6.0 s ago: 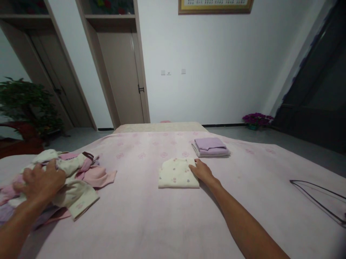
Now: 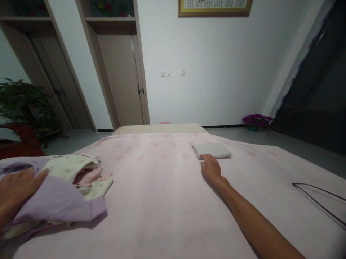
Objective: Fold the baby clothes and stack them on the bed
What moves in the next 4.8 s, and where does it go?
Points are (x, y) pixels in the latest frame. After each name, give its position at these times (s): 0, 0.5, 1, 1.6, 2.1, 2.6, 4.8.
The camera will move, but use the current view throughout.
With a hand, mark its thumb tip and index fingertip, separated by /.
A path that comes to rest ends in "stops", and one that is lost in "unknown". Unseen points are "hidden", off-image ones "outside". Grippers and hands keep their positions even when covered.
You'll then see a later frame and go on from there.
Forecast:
grey ribbed baby shirt: (212, 150) (209, 150) (162, 175) (151, 215) (160, 214) (156, 218) hidden
right hand: (204, 163)/(200, 157) (208, 151)/(208, 150) (189, 145)/(188, 147) (191, 176)/(182, 172) (183, 184)/(180, 179) (167, 184)/(167, 186) (216, 168)/(213, 168)

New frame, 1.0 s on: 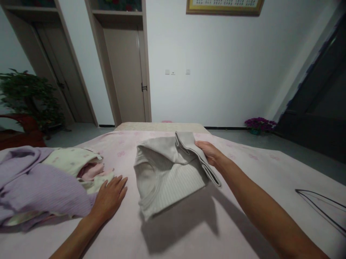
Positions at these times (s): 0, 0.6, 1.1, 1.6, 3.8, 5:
grey ribbed baby shirt: (172, 174) (159, 214) (166, 213) (164, 217) hidden (41, 167)
right hand: (192, 144)/(191, 146) (193, 177)/(184, 172) (185, 183)/(182, 179) (169, 183)/(169, 185) (218, 170)/(215, 169) (218, 170)/(215, 170)

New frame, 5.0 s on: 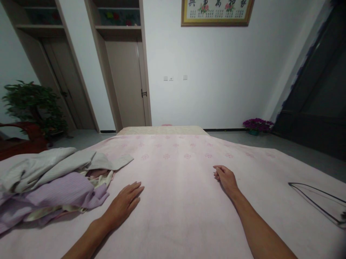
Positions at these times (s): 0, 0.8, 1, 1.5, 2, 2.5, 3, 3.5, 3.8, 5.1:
right hand: (216, 168)/(214, 167) (216, 170)/(213, 168) (213, 173)/(211, 169) (210, 174)/(211, 168) stops

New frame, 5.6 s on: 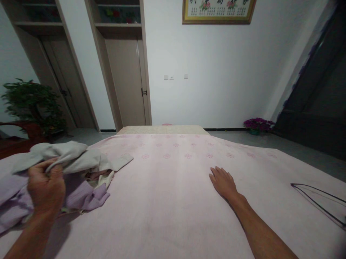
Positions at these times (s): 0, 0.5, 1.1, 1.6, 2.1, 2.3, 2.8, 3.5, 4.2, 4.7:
grey ribbed baby shirt: (65, 158) (151, 190) (151, 191) (151, 191) (151, 191) (151, 191) (151, 191) (150, 192) (157, 193) (161, 186)
left hand: (53, 168)/(51, 163) (143, 197)/(147, 192) (140, 197)/(144, 186) (140, 197)/(144, 186) (140, 198)/(143, 186) (140, 197)/(143, 186) (135, 192)/(135, 182) (133, 192)/(135, 184) (133, 192)/(136, 184) (130, 193)/(137, 188)

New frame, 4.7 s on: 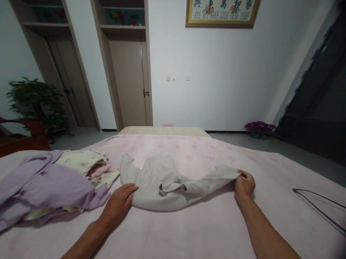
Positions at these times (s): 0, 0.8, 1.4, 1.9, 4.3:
grey ribbed baby shirt: (162, 187) (164, 187) (165, 192) (165, 194) (183, 191)
left hand: (131, 194)/(138, 188) (130, 202)/(139, 194) (141, 200)/(143, 196) (139, 196)/(141, 188) (163, 172)/(162, 164)

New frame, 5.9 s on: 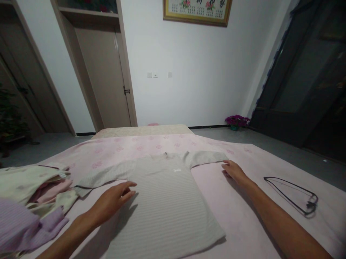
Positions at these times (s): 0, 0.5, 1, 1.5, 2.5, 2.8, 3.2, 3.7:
cream patterned baby shirt: (26, 183) (26, 183) (26, 183) (26, 183) (15, 182) outside stops
lilac baby shirt: (16, 229) (16, 229) (16, 229) (16, 229) (16, 229) outside stops
left hand: (134, 190)/(136, 186) (146, 177)/(144, 168) (146, 178)/(144, 168) (146, 177)/(145, 168) (64, 197)/(72, 180) (57, 187)/(63, 180) (80, 193)/(86, 180) (70, 183)/(77, 179)
right hand: (219, 164)/(220, 159) (221, 157)/(226, 159) (242, 162)/(243, 161) (166, 166)/(167, 158) (183, 163)/(185, 156) stops

